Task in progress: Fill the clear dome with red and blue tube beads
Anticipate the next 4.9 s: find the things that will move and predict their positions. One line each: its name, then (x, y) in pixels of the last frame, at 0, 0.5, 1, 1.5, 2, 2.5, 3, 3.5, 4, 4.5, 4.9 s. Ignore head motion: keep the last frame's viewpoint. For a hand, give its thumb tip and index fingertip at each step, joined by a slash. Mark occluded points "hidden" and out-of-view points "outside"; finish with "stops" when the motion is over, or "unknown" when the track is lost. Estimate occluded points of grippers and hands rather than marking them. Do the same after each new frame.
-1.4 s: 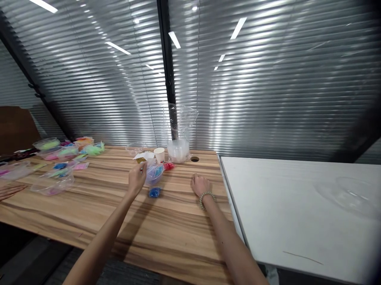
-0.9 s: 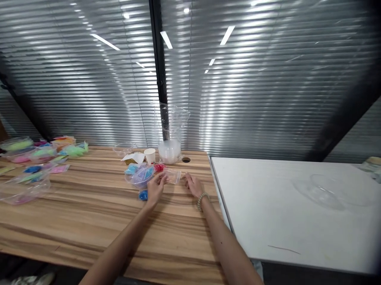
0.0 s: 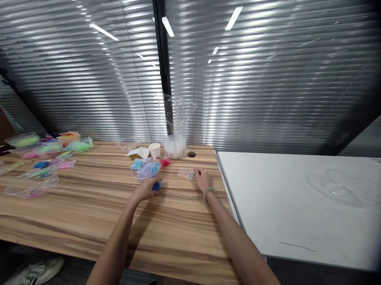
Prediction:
small bag of dark blue tube beads: (156, 186) (172, 177) (173, 179) (176, 177) (179, 178) (176, 183) (173, 185) (173, 187) (174, 184) (172, 180) (172, 181)
left hand: (157, 193)/(164, 180) (176, 180)/(176, 174) (173, 175)/(175, 178) (173, 178)/(175, 172) (179, 183)/(182, 178) (179, 187)/(181, 183) (175, 187)/(174, 185) (173, 185)/(173, 185) (174, 182)/(175, 185) (168, 179)/(169, 181) (174, 192)/(175, 172)
right hand: (195, 167)/(193, 175) (177, 179)/(181, 184) (178, 178)/(181, 186) (176, 179)/(177, 185) (176, 178)/(179, 183) (174, 180)/(178, 187) (171, 182)/(175, 189) (171, 182)/(174, 189) (174, 180)/(174, 188) (173, 183)/(174, 189) (177, 182)/(180, 184)

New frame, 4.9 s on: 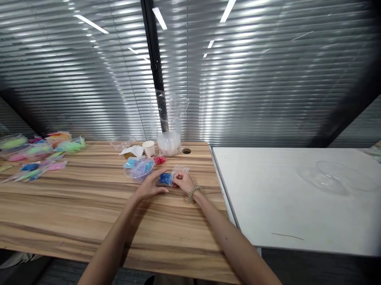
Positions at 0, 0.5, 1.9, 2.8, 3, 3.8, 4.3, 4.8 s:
small bag of dark blue tube beads: (166, 179) (165, 180) (161, 180) (158, 180) stops
left hand: (169, 190)/(169, 170) (171, 185)/(169, 173) (165, 182)/(160, 182) (163, 182)/(161, 180) (163, 183)/(161, 180) (163, 181)/(161, 178) stops
right hand: (172, 180)/(175, 181) (170, 179)/(172, 177) (175, 180)/(169, 177) (189, 171)/(185, 168) stops

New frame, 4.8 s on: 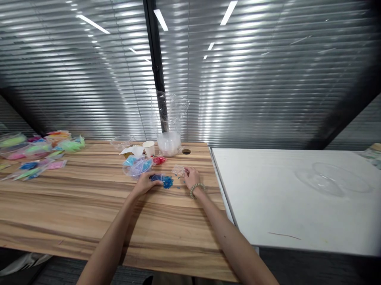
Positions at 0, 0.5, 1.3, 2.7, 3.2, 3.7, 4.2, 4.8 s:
small bag of dark blue tube beads: (157, 179) (157, 178) (156, 177) (169, 179) (168, 179) (168, 182) (166, 180) (135, 164)
left hand: (163, 182)/(162, 177) (163, 182)/(162, 177) (161, 180)/(160, 176) (169, 176)/(173, 173) (168, 174)/(169, 175) (169, 175)/(170, 176) (165, 173)/(167, 176) (135, 163)/(134, 158)
right hand: (186, 172)/(183, 168) (186, 172)/(183, 168) (186, 171)/(182, 169) (171, 175)/(171, 170) (171, 174)/(172, 175) (169, 176)/(170, 178) (169, 175)/(171, 179) (180, 169)/(176, 173)

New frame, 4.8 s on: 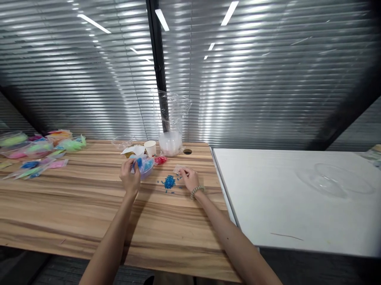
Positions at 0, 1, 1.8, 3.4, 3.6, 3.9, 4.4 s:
small bag of dark blue tube beads: (137, 164) (130, 167) (138, 169) stops
small bag of light blue beads: (148, 165) (141, 163) (172, 179) hidden (180, 168) (190, 164) (202, 180)
clear plastic dome: (121, 145) (121, 145) (121, 145) hidden hidden hidden (188, 232)
left hand: (136, 163)/(135, 158) (134, 162)/(135, 163) (169, 178)/(171, 176) unknown
right hand: (181, 169)/(178, 173) (180, 170)/(177, 175) (167, 183)/(166, 171) unknown

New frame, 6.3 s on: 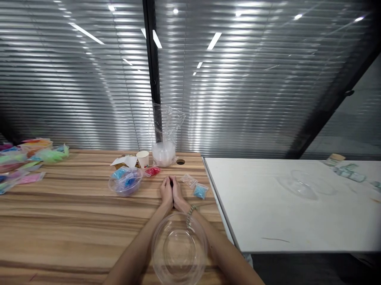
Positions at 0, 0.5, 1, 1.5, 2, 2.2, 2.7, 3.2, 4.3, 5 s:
clear plastic dome: (179, 249) (179, 249) (179, 249) (179, 249) (179, 249) (179, 249) (185, 242) (187, 236) stops
pile of loose blue tube beads: (171, 184) (171, 189) (171, 184) (175, 177) (177, 231) (176, 235) (186, 242) stops
left hand: (171, 178)/(173, 179) (168, 180)/(168, 178) (169, 172)/(168, 170) (169, 164)/(169, 160) (165, 209)/(166, 206) (167, 209)/(169, 209) (164, 202)/(169, 198) (178, 206)/(177, 181) (171, 196)/(173, 194) (170, 192)/(172, 194)

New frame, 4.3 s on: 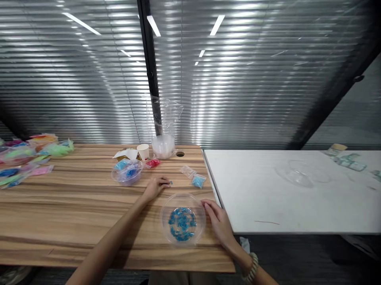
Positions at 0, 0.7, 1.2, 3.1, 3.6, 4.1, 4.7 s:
left hand: (170, 185)/(172, 184) (169, 182)/(171, 184) (178, 183)/(178, 186) (166, 183)/(169, 184) (167, 180)/(169, 182) (182, 208)/(186, 212) (136, 186)/(140, 185)

